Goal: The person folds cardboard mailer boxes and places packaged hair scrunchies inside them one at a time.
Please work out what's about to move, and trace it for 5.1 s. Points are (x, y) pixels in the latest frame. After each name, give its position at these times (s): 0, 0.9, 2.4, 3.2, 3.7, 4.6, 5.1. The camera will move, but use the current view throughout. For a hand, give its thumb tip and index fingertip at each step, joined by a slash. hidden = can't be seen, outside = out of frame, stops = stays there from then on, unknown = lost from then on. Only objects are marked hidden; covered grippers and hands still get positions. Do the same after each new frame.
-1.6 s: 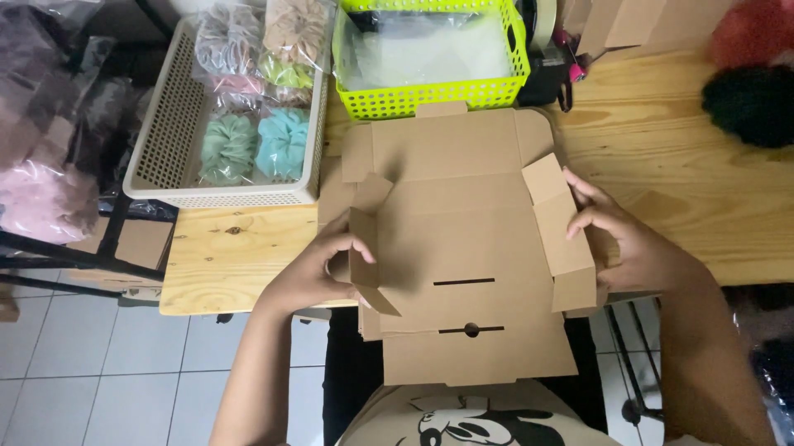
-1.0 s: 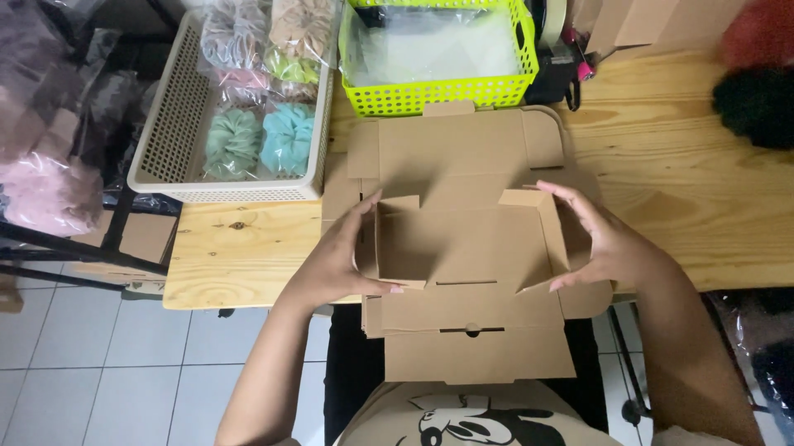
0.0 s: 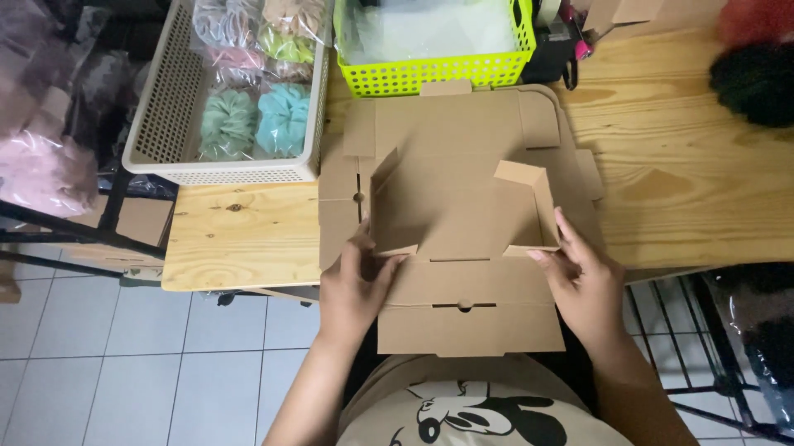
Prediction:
brown cardboard mailer box: (459, 223) (456, 221) (453, 212) (454, 210) (455, 211) (452, 205) (453, 205)
bagged turquoise scrunchie: (284, 120) (284, 120) (284, 120) (284, 120) (284, 120) (284, 118) (271, 94)
left hand: (400, 258)/(370, 249) (351, 311)/(375, 265) (404, 270)/(416, 260) (440, 254)/(435, 263) (429, 257)/(443, 250) (303, 122)/(243, 93) (279, 112)/(232, 84)
right hand: (537, 254)/(561, 212) (549, 305)/(547, 248) (516, 256)/(525, 236) (460, 273)/(475, 257) (466, 263)/(476, 256) (451, 262)/(477, 260) (447, 272)/(455, 237)

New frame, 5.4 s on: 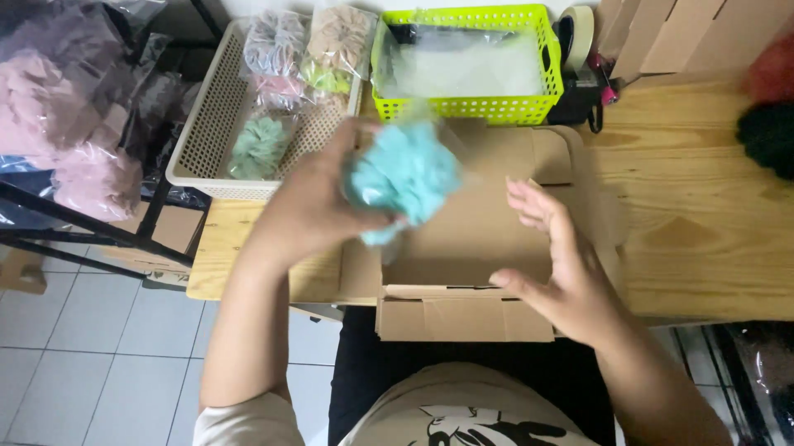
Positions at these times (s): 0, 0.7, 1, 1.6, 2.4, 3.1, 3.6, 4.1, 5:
bagged turquoise scrunchie: (403, 173) (453, 223) (430, 253) (462, 242) stops
bagged sage green scrunchie: (259, 146) (259, 146) (259, 146) (258, 121) (530, 235) (529, 248) stops
left hand: (391, 228)/(389, 144) (393, 195)/(392, 164) (283, 105)/(260, 104) (287, 117)/(221, 83) (505, 275)/(508, 210) (539, 254)/(530, 206) (409, 317)/(395, 198) (403, 314)/(387, 206) (379, 216)/(411, 202)
right hand: (496, 276)/(521, 189) (489, 216)/(514, 173) (458, 242)/(465, 219) (494, 223)/(515, 184) (561, 230)/(575, 192) (539, 260)/(533, 248) (566, 322)/(569, 202) (573, 320)/(557, 208) (601, 203)/(590, 208)

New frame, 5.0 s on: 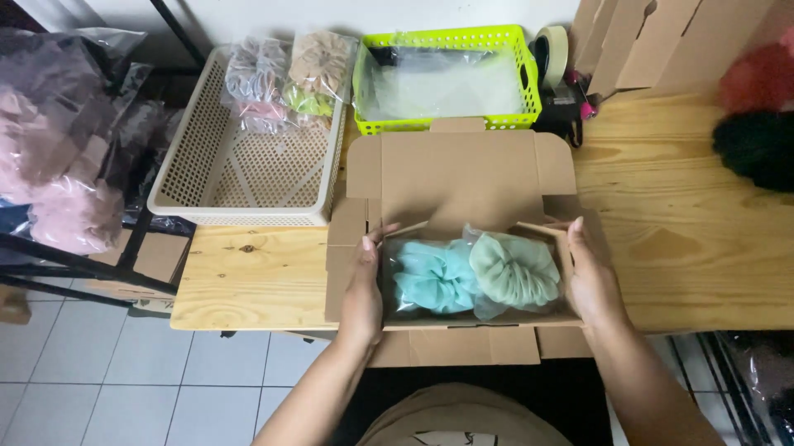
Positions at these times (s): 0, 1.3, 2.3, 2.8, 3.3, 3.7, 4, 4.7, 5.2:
brown cardboard mailer box: (471, 254) (485, 258) (481, 263) (484, 270) (479, 268) stops
left hand: (361, 238)/(394, 222) (392, 232)/(376, 241) (380, 241)/(380, 229) (383, 237)/(386, 239) (389, 242)/(384, 241) (392, 243)/(387, 241) (397, 246)/(414, 239) (460, 312)/(471, 283) (459, 318)/(471, 291)
right hand: (581, 218)/(572, 221) (591, 223)/(592, 209) (549, 232)/(564, 215) (571, 232)/(558, 245) (570, 295)/(558, 257) (519, 296)/(510, 272) (507, 315)/(493, 277) (510, 305)/(491, 279) (526, 307)/(488, 280)

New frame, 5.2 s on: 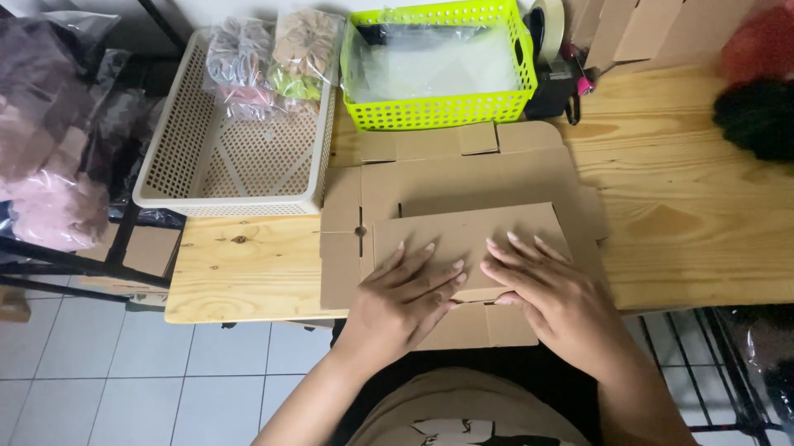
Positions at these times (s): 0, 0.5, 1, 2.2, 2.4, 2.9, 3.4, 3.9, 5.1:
left hand: (454, 303)/(466, 275) (454, 303)/(465, 281) (456, 305)/(468, 281) (450, 307)/(466, 291) (456, 327)/(460, 267) (449, 330)/(402, 250) (394, 273)/(354, 220) (365, 271)/(354, 231) (333, 232)/(349, 223)
right hand: (523, 289)/(483, 264) (514, 289)/(482, 265) (516, 292)/(486, 265) (489, 311)/(481, 274) (467, 324)/(478, 266) (503, 301)/(534, 240) (522, 312)/(529, 216) (545, 315)/(542, 236) unknown

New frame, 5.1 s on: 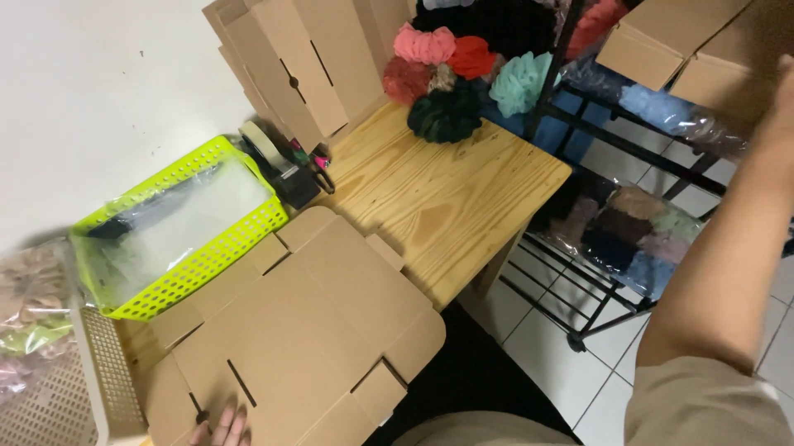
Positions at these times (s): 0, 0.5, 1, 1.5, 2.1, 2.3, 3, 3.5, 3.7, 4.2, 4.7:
brown cardboard mailer box: (295, 337) (295, 337) (295, 337) (295, 337) (298, 352) (301, 349) (361, 233) (316, 335) (288, 353) (307, 360) (307, 365)
left hand: (201, 428)/(212, 405) (203, 436)/(215, 419) outside/(218, 436) outside outside outside outside outside/(240, 432) outside/(208, 434) outside/(195, 430) (199, 443)/(169, 404)

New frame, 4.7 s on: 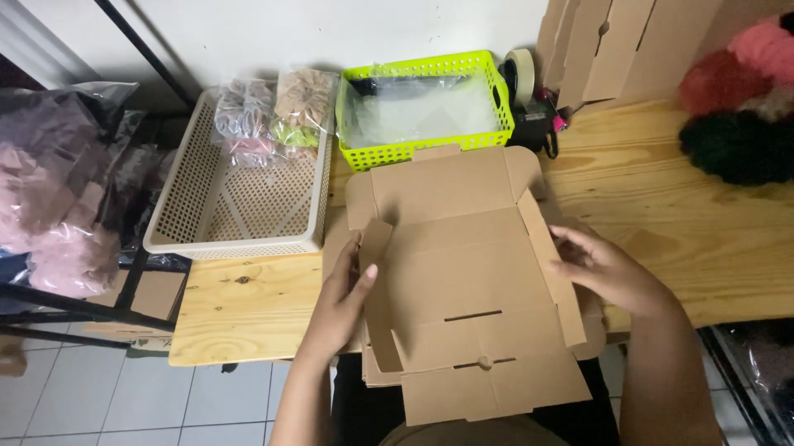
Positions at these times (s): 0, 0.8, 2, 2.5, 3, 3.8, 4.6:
brown cardboard mailer box: (462, 279) (458, 276) (458, 283) (457, 284) (458, 289) (456, 266) (457, 260)
left hand: (376, 274)/(359, 233) (399, 326)/(372, 226) (379, 333)/(383, 336) (387, 331)/(388, 326) (360, 387)/(385, 322) (385, 319)/(383, 308) (396, 328)/(420, 309)
right hand: (549, 269)/(545, 228) (535, 318)/(525, 218) (539, 316)/(533, 306) (537, 319)/(542, 302) (575, 395)/(554, 308) (540, 316)/(565, 295) (539, 312)/(552, 271)

